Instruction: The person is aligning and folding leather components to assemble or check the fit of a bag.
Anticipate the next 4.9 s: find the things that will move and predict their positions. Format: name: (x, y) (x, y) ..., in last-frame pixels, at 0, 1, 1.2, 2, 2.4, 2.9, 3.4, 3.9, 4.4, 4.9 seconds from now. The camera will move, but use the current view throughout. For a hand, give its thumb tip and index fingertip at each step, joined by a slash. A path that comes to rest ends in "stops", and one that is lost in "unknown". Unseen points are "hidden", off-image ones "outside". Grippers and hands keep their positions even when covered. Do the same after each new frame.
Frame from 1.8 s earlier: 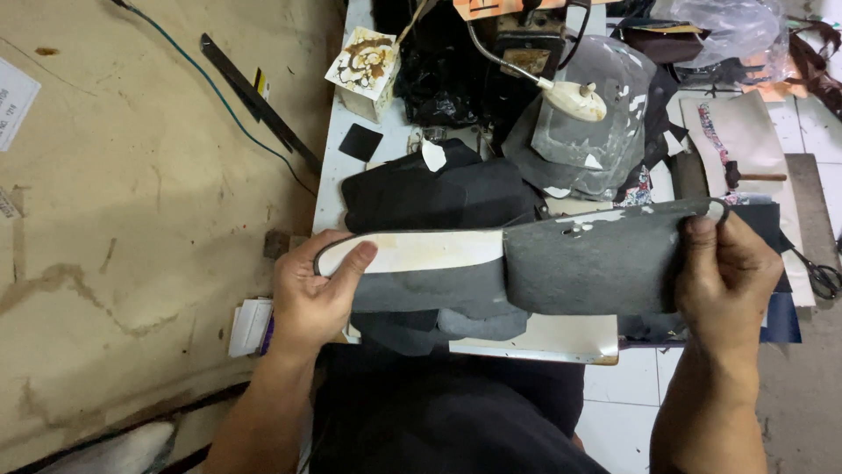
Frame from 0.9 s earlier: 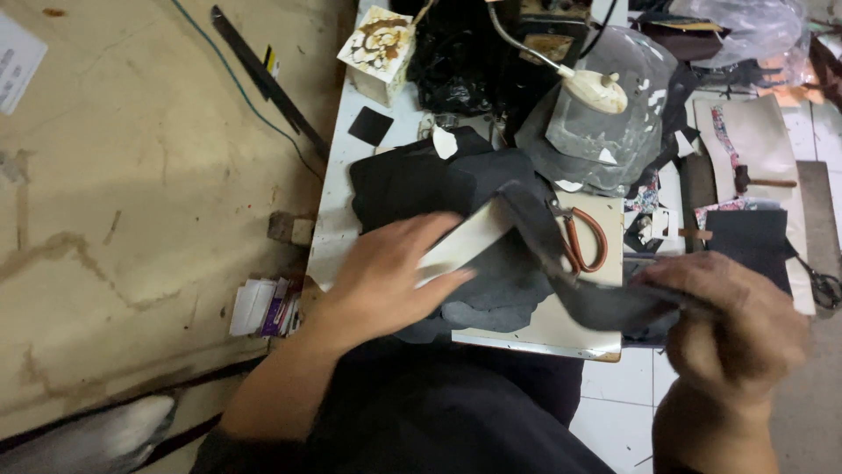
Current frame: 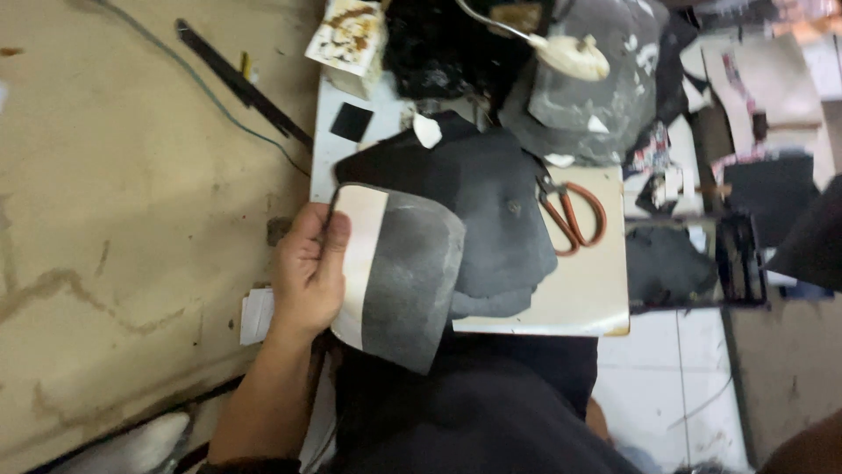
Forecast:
grey leather panel with white strip: (397, 274) (388, 278) (387, 279) (389, 280) (389, 279) (494, 280) (731, 252) (594, 192) (594, 192) hidden
grey leather panel with white flecks: (813, 245) (607, 39) (597, 64) (604, 58) (602, 59) (586, 96) stops
black leather flap with embossed logo and snap: (403, 213) (403, 213) (403, 213) (403, 213) (403, 213) (403, 213) (403, 213) (403, 213) (403, 213) (456, 235)
left hand: (339, 212)/(353, 227) (346, 235)/(361, 230) (344, 238)/(358, 244) (347, 238)/(361, 246) (347, 237)/(361, 249) (450, 251)/(465, 248) (401, 239)/(390, 213) (409, 237)/(394, 211) (409, 240)/(392, 213) (454, 231)/(412, 182)
right hand: (633, 348)/(628, 342) (640, 114)/(654, 88) (633, 125)/(643, 113) (536, 101)/(567, 43) (531, 102)/(545, 77) (576, 304)/(560, 285) (753, 269)/(756, 263) (640, 183)/(640, 174) (589, 352)/(584, 355) (661, 337)/(659, 331)

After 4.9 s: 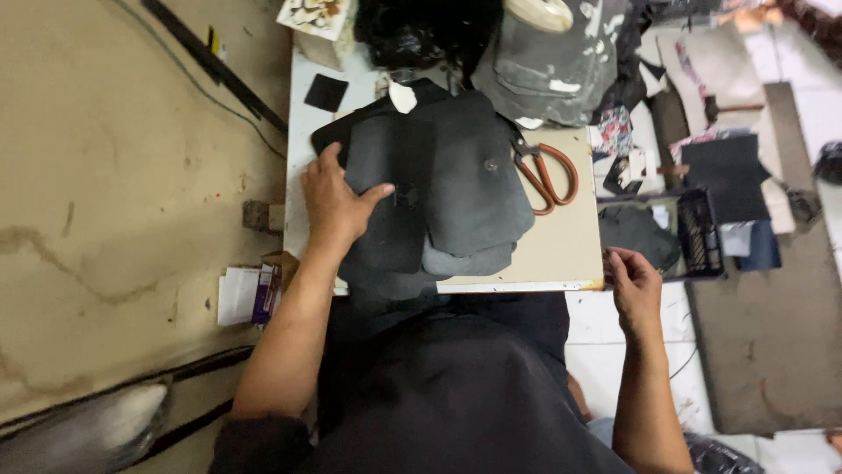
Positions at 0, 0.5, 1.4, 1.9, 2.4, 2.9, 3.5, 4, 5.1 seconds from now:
black leather flap with embossed logo and snap: (391, 192) (381, 221) (374, 173) (408, 147) (366, 157) (363, 158) (359, 168) (381, 178) (368, 139)
left hand: (387, 187)/(334, 146) (323, 209)/(334, 214) (315, 155)/(333, 176) (239, 132)/(279, 154) (322, 175)/(332, 156) (338, 168)/(256, 117) (321, 181)/(290, 145) (318, 187)/(311, 157) (326, 141)/(316, 106)
right hand: (610, 254)/(608, 250) (503, 232)/(495, 208) (408, 175)/(404, 170) (430, 179)/(450, 195) (436, 124)/(414, 102) (427, 170)/(417, 150) (408, 169)/(416, 171) (437, 149)/(432, 150) (420, 145)/(412, 132)

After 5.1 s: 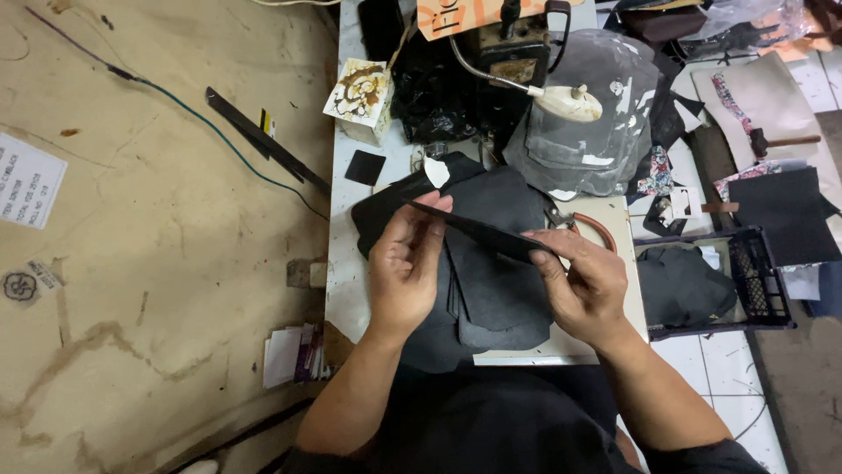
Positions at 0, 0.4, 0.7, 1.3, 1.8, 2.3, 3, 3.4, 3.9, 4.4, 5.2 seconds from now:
black leather flap with embossed logo and snap: (482, 232) (484, 228) (477, 226) (423, 256) (424, 258) (413, 261) (421, 255) (418, 253) (415, 257) (422, 254) (427, 234)
left hand: (441, 228)/(438, 195) (445, 221)/(440, 190) (491, 269)/(440, 204) (442, 299)/(433, 287) (435, 298)/(431, 295) (431, 306)/(427, 300) (429, 300)/(430, 294) (437, 299)/(426, 290) (422, 297)/(418, 295) (419, 293)/(415, 295) (371, 265)/(374, 263)
right hand: (533, 248)/(528, 235) (528, 246)/(523, 234) (499, 276)/(492, 263) (455, 308)/(448, 294) (454, 304)/(452, 300) (439, 298)/(433, 296) (440, 300)/(435, 290) (441, 289)/(433, 286) (429, 295)/(422, 293) (427, 287)/(424, 285) (466, 273)/(455, 241)

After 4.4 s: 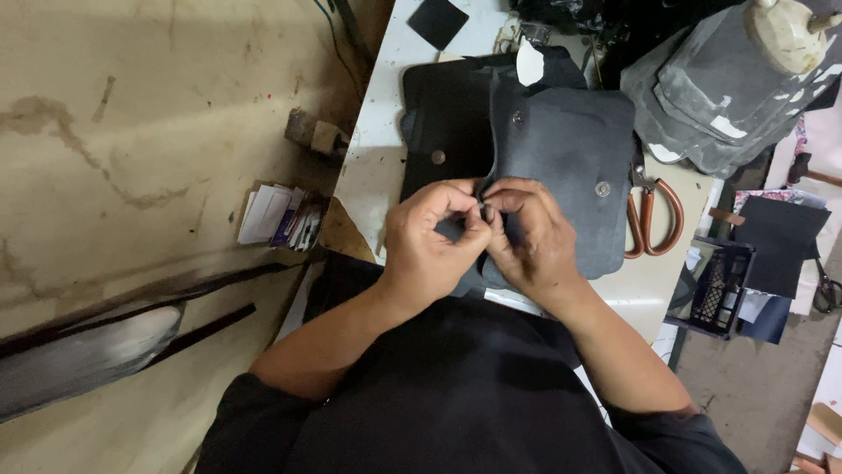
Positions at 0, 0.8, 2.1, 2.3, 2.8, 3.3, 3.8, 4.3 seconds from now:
black leather flap with embossed logo and snap: (503, 165) (515, 141) (513, 163) (519, 157) (503, 154) (513, 143) (535, 168) (528, 160)
left hand: (478, 210)/(474, 211) (433, 154)/(436, 153) (519, 220)/(512, 202) (524, 228)/(522, 198) (526, 207)/(482, 154) (458, 155)/(461, 139) (503, 163)/(512, 150) (466, 160)/(472, 137)
right hand: (491, 207)/(488, 203) (534, 206)/(546, 164) (540, 234)/(530, 215) (530, 213)/(529, 201) (519, 225)/(515, 219) (573, 216)/(577, 205) (617, 223)/(613, 209) (587, 245)/(579, 228)

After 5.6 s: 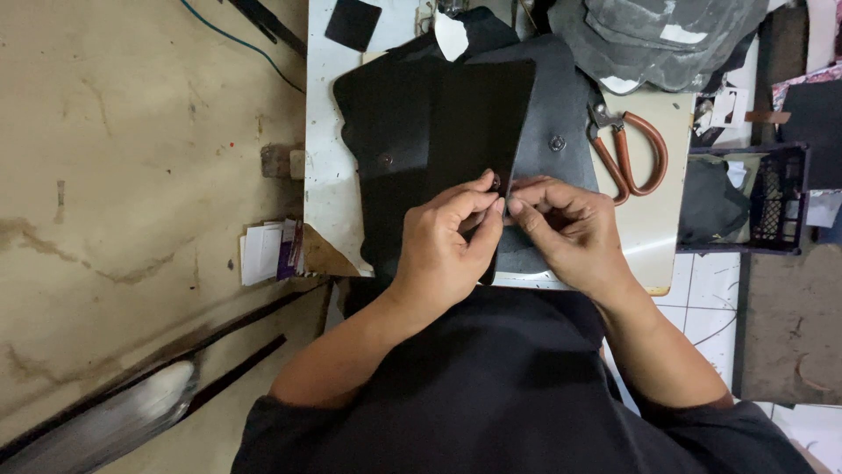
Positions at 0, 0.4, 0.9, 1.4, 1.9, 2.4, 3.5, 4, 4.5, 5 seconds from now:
black leather flap with embossed logo and snap: (476, 158) (477, 159) (478, 161) (514, 163) (503, 142) (504, 151) (520, 150) (459, 143) (458, 128) (465, 130)
left hand: (501, 207)/(500, 196) (498, 208)/(500, 197) (496, 214)/(501, 201) (440, 142)/(413, 89) (483, 171)/(479, 124) (491, 179)/(488, 138) (471, 197)/(456, 226) (461, 196)/(474, 189) (482, 215)/(470, 191) (482, 220)/(457, 182)
right hand: (506, 205)/(506, 206) (503, 208)/(499, 210) (509, 209)/(503, 207) (566, 153)/(573, 148) (491, 160)/(494, 133) (496, 171)/(493, 156) (483, 204)/(477, 197) (481, 267)/(472, 190) (506, 230)/(500, 212) (487, 246)/(488, 228)

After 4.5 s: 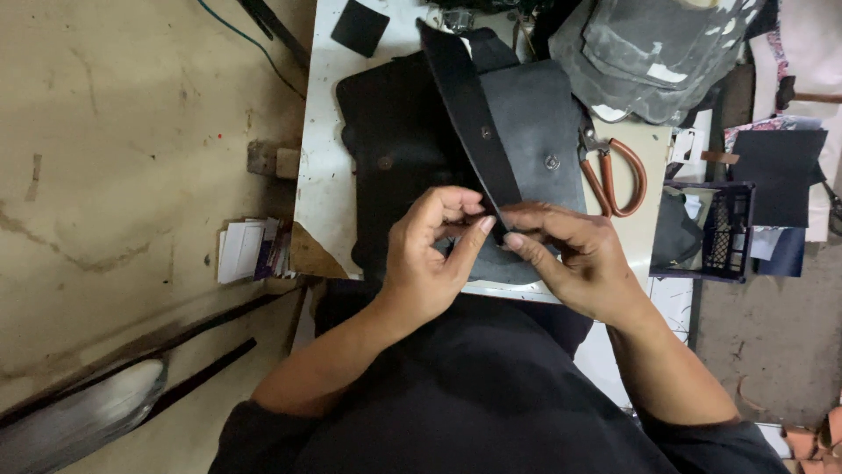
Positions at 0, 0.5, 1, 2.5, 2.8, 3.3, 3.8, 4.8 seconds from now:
black leather flap with embossed logo and snap: (468, 138) (475, 140) (484, 166) (513, 163) (515, 161) (512, 162) (518, 163) (529, 171)
left hand: (485, 223)/(475, 199) (486, 228)/(462, 190) (431, 173)/(423, 164) (464, 228)/(462, 228) (467, 226)/(469, 226) (464, 234)/(460, 237) (459, 227)/(457, 228) (461, 226)/(462, 224)
right hand: (507, 239)/(502, 221) (489, 253)/(491, 236) (499, 257)/(498, 245) (462, 221)/(466, 222) (470, 216)/(470, 215) (474, 222)/(469, 224) (464, 223)/(463, 221) (461, 221)/(462, 217)

